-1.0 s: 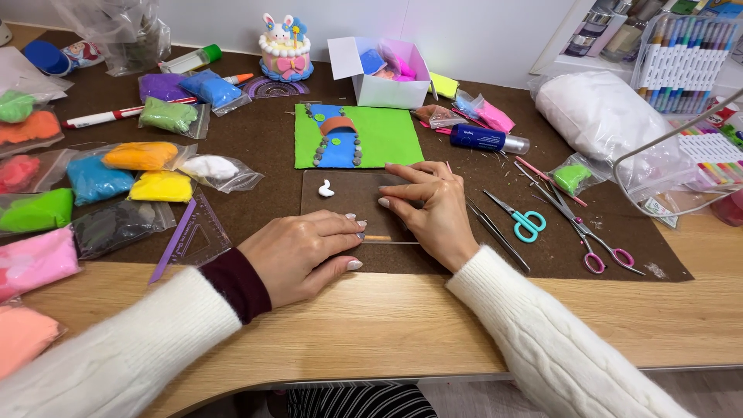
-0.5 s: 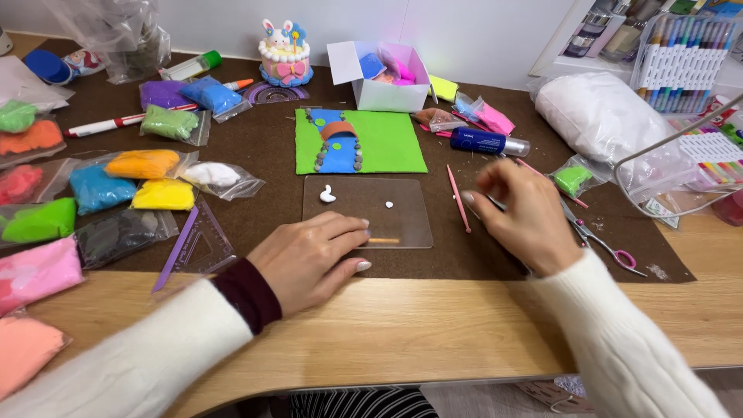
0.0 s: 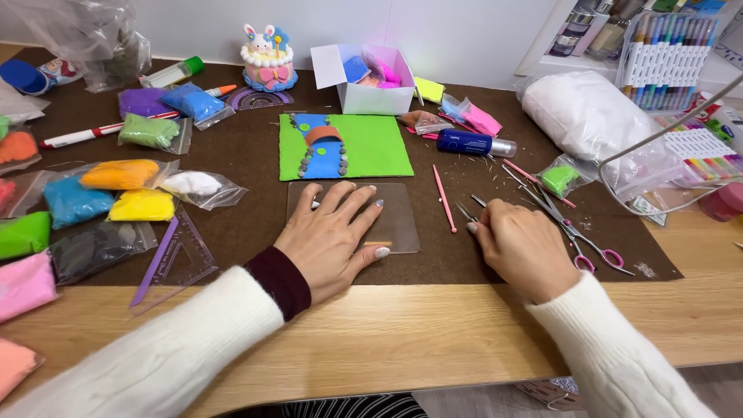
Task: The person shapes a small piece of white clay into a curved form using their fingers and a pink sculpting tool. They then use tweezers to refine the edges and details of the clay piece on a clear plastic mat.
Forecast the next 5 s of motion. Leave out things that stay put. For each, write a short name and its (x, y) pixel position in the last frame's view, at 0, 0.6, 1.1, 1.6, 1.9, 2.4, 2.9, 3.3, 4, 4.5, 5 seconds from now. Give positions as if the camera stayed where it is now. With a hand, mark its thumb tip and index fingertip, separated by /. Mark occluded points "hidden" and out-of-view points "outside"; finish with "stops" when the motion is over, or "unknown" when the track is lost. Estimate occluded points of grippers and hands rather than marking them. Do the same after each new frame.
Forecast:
metal tweezers: (469, 216) (466, 194) (468, 220) (386, 224) (384, 226) (385, 227) (386, 226) (386, 224) (387, 225) (397, 224) (388, 222)
small white clay piece: (380, 203) (373, 214) (368, 222) stops
left hand: (382, 250)/(376, 209) (376, 243)/(373, 226) (361, 237)/(363, 215) stops
right hand: (474, 230)/(487, 232) (475, 210)/(482, 208) (479, 241)/(472, 218) (406, 231)/(402, 228) (405, 230)/(403, 229) (403, 229)/(400, 230) (409, 231)/(404, 230) (406, 226)/(403, 225) (408, 227)/(406, 228) (420, 226)/(416, 225) (408, 224)/(403, 223)

